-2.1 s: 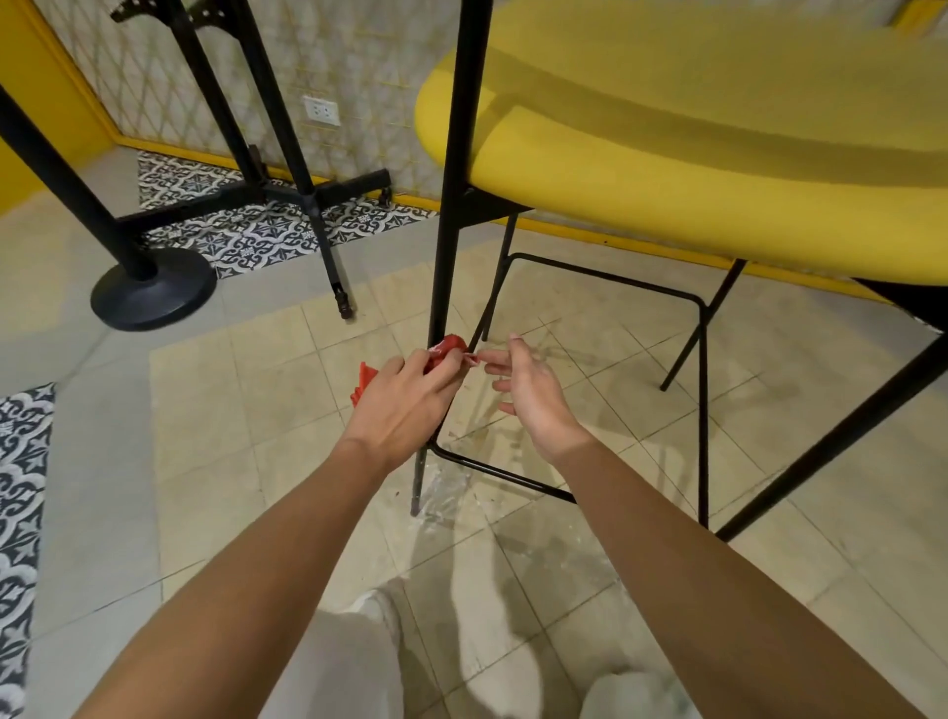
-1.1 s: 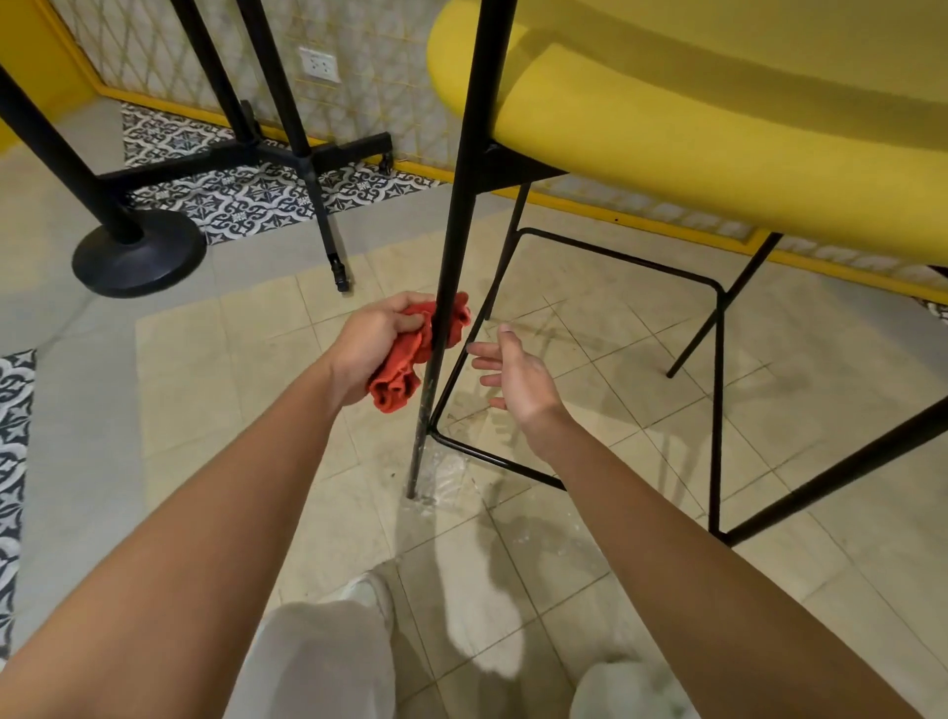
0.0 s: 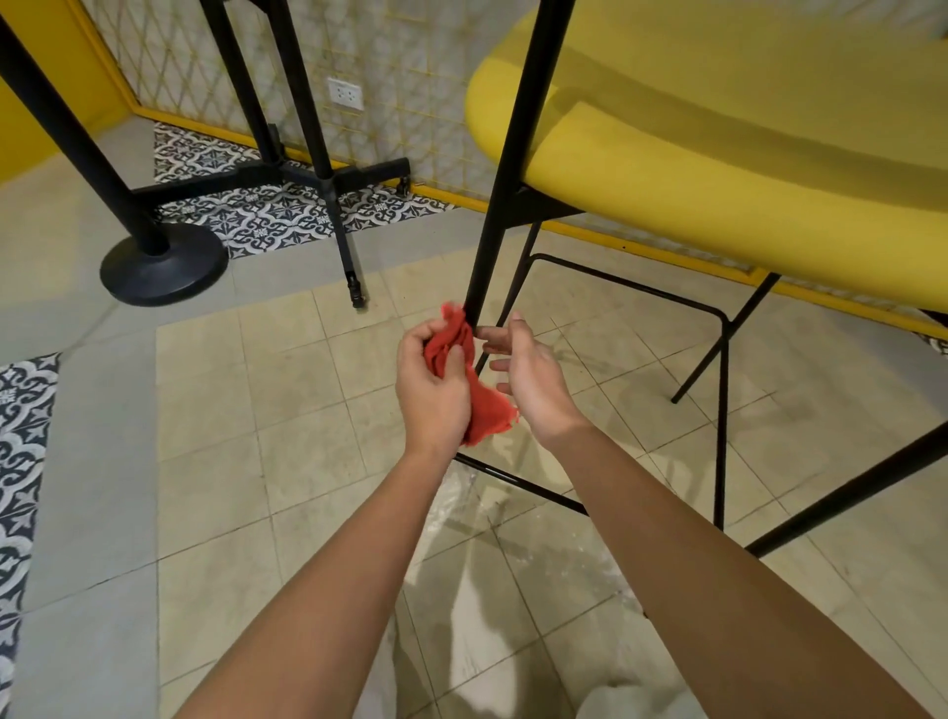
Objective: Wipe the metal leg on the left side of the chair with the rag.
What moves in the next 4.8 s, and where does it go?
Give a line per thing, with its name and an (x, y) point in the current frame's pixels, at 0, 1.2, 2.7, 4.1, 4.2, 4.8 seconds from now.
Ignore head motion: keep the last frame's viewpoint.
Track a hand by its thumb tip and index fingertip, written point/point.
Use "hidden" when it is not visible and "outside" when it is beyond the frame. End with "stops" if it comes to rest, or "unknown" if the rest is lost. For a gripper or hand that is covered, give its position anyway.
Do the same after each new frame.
red rag: (467, 378) (440, 409) (465, 412) (436, 434) (437, 418) (437, 460)
left hand: (453, 351)/(450, 323) (433, 382)/(445, 357) (452, 389)/(441, 364) (409, 350)/(439, 357) (416, 365)/(443, 370) (418, 394)/(442, 400)
right hand: (516, 312)/(471, 330) (509, 355)/(470, 360) (515, 359)/(472, 373) (456, 399)/(457, 398) (459, 387)/(460, 381) (452, 425)/(446, 425)

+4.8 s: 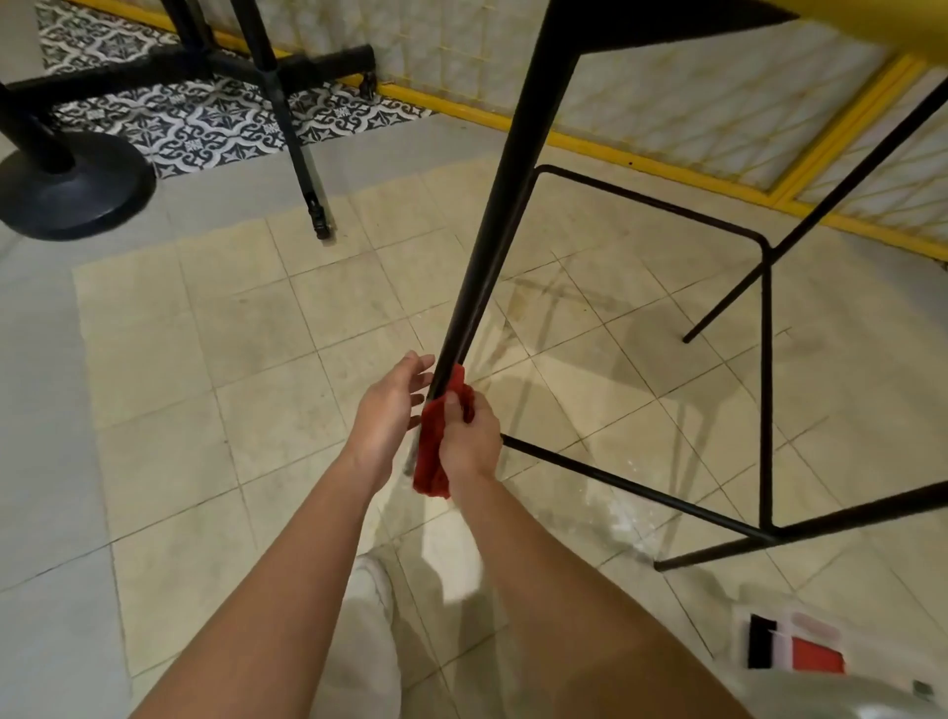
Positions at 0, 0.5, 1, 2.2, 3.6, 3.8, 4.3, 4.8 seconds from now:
red rag: (437, 433) (451, 437) (449, 436) (453, 344) (430, 449) (474, 434) (396, 465) (422, 438)
left hand: (409, 352)/(440, 358) (393, 361)/(419, 363) (379, 363)/(405, 367) (394, 351)/(421, 356) (440, 457)/(419, 429) (473, 447)/(469, 411) (381, 438)/(383, 420) (406, 413)/(420, 397)
right hand: (454, 389)/(445, 389) (450, 388)/(446, 396) (446, 410)/(446, 404) (466, 350)/(466, 330) (482, 456)/(457, 418) (524, 442)/(497, 416) (475, 420)/(468, 394) (444, 417)/(450, 402)

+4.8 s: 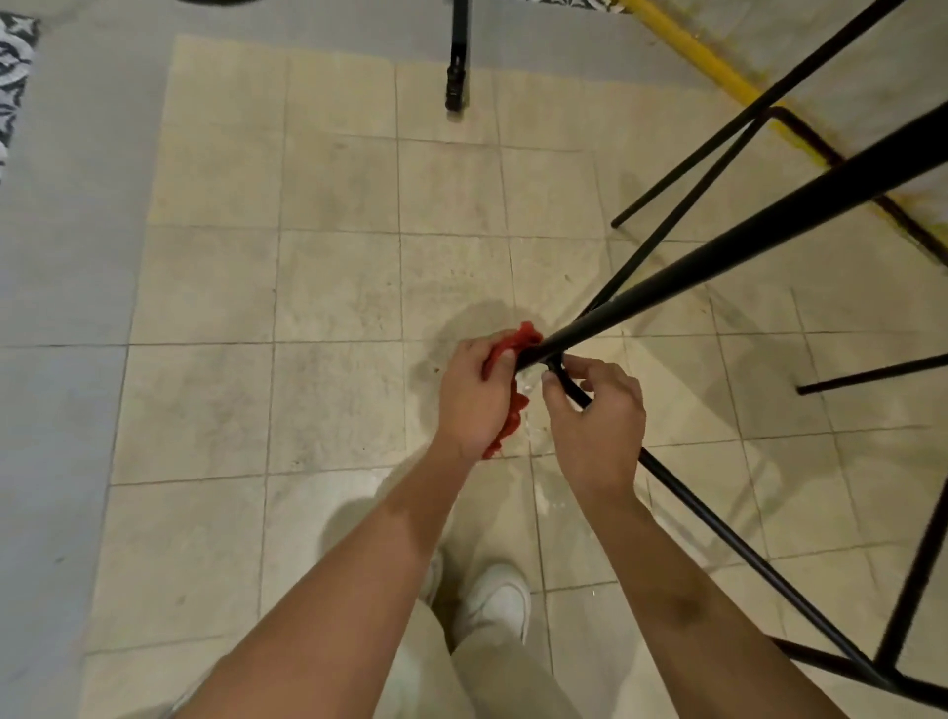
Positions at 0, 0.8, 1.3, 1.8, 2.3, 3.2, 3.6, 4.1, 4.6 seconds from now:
red rag: (510, 383) (498, 412) (533, 426) (523, 402) (565, 393) (472, 409) (461, 408) (468, 394) (451, 404)
left hand: (503, 346)/(527, 334) (494, 377)/(503, 355) (539, 392)/(530, 382) (535, 368)/(527, 352) (586, 362)/(567, 346) (473, 375)/(481, 368) (464, 376)/(476, 378) (475, 359)/(478, 360) (454, 373)/(460, 373)
right hand: (550, 370)/(561, 355) (525, 429)/(521, 418) (565, 400)/(534, 405) (572, 399)/(555, 391) (561, 411)/(535, 429) (542, 389)/(523, 378) (526, 378)/(511, 371) (530, 378)/(507, 376) (520, 386)/(495, 389)

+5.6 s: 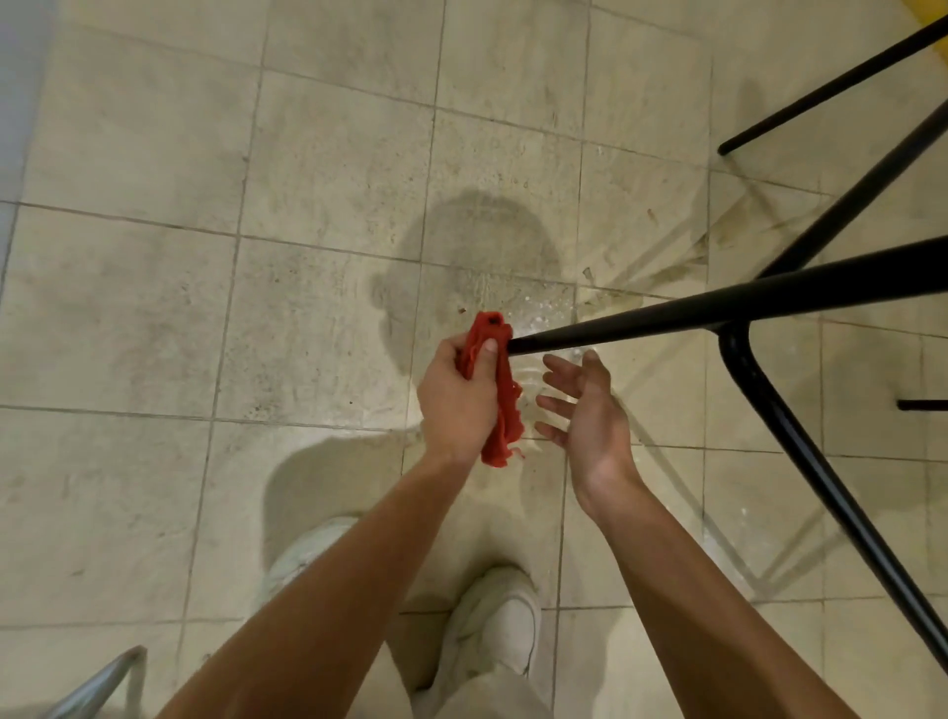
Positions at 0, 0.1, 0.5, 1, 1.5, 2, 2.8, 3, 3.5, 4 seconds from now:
red rag: (496, 385) (513, 387) (526, 394) (483, 378) (498, 414) (551, 410) (545, 320) (528, 335) (481, 365) (460, 382)
left hand: (485, 337)/(485, 338) (505, 337)/(503, 336) (508, 350)/(502, 356) (477, 331)/(471, 335) (484, 371)/(505, 382) (540, 378)/(574, 371) (627, 288)/(623, 324) (593, 305)/(591, 352) (495, 317)/(500, 335) (463, 344)/(464, 351)
right hand: (588, 353)/(539, 356) (593, 349)/(540, 353) (599, 358)/(546, 359) (579, 362)/(533, 365) (573, 375)/(532, 376) (642, 405)/(587, 406) (656, 367)/(605, 352) (665, 358)/(616, 354) (622, 351)/(568, 350) (585, 342)/(542, 339)

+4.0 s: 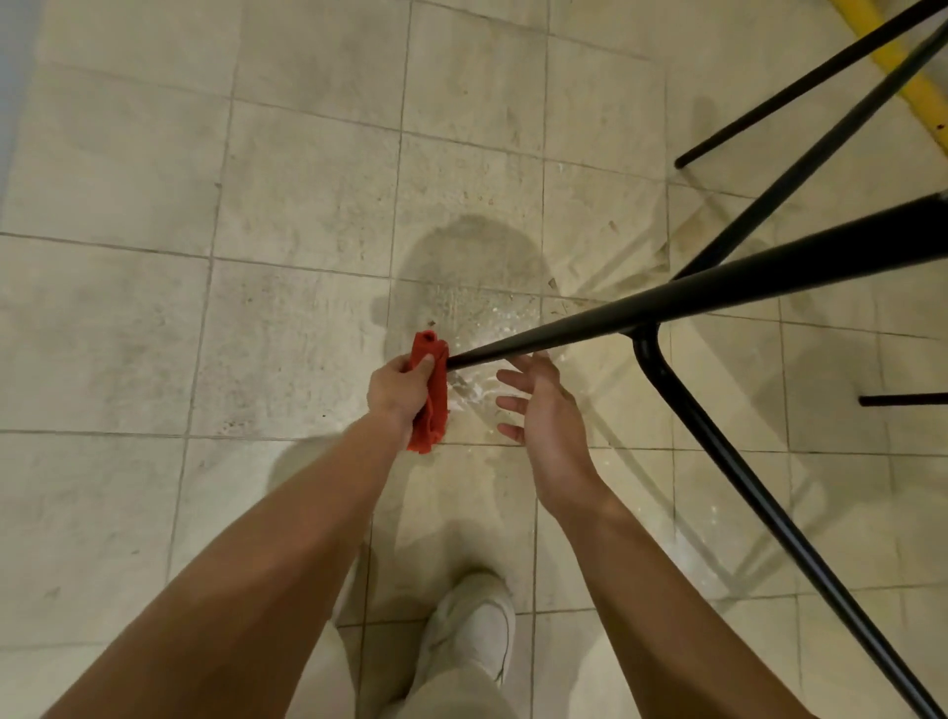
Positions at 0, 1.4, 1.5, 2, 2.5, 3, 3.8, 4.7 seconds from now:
red rag: (430, 391) (718, 374) (929, 329) (887, 445) (800, 321) (695, 393) (662, 440) (683, 598)
left hand: (430, 355)/(432, 362) (791, 198)/(761, 200) outside outside outside/(940, 114) (719, 398)/(709, 340) (703, 400)/(685, 351) (763, 610)/(769, 574)
right hand: (537, 349)/(498, 348) (837, 376)/(697, 379) (911, 368)/(763, 371) outside/(850, 409) outside outside/(867, 377) outside/(795, 415) (810, 552)/(775, 533)

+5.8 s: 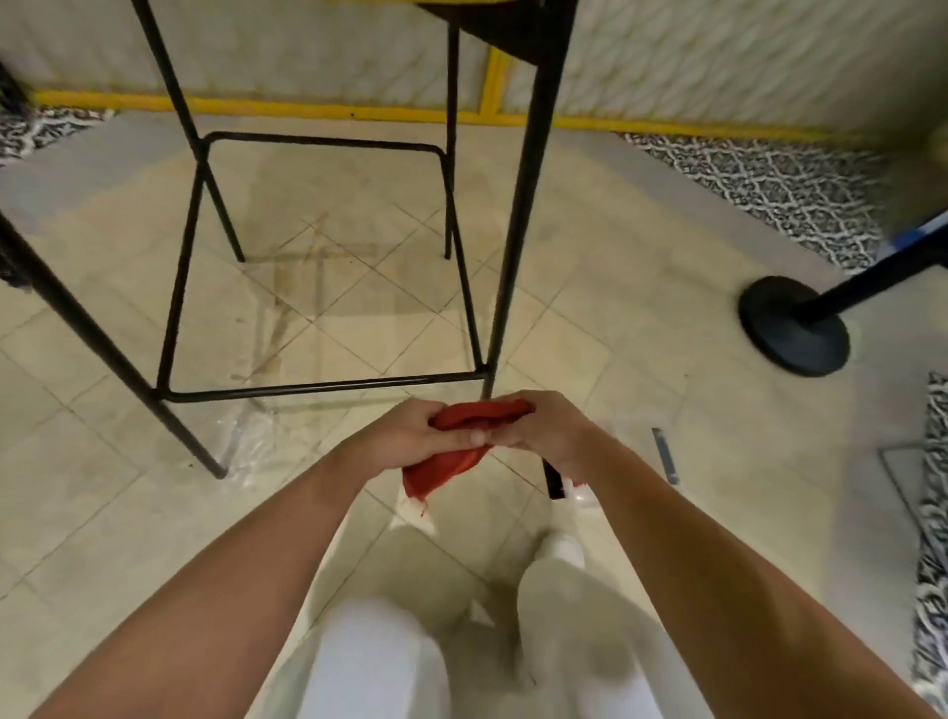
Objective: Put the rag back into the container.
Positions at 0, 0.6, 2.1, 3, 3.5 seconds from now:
red rag: (459, 439) (631, 447) (603, 462) stops
left hand: (489, 432)/(478, 431) (653, 463)/(637, 441) (608, 454)/(601, 451) (589, 463)/(598, 444) (597, 461)/(602, 444)
right hand: (483, 444)/(482, 418) (648, 437)/(654, 422) (631, 469)/(614, 448) (600, 477)/(603, 447) (601, 474)/(606, 449)

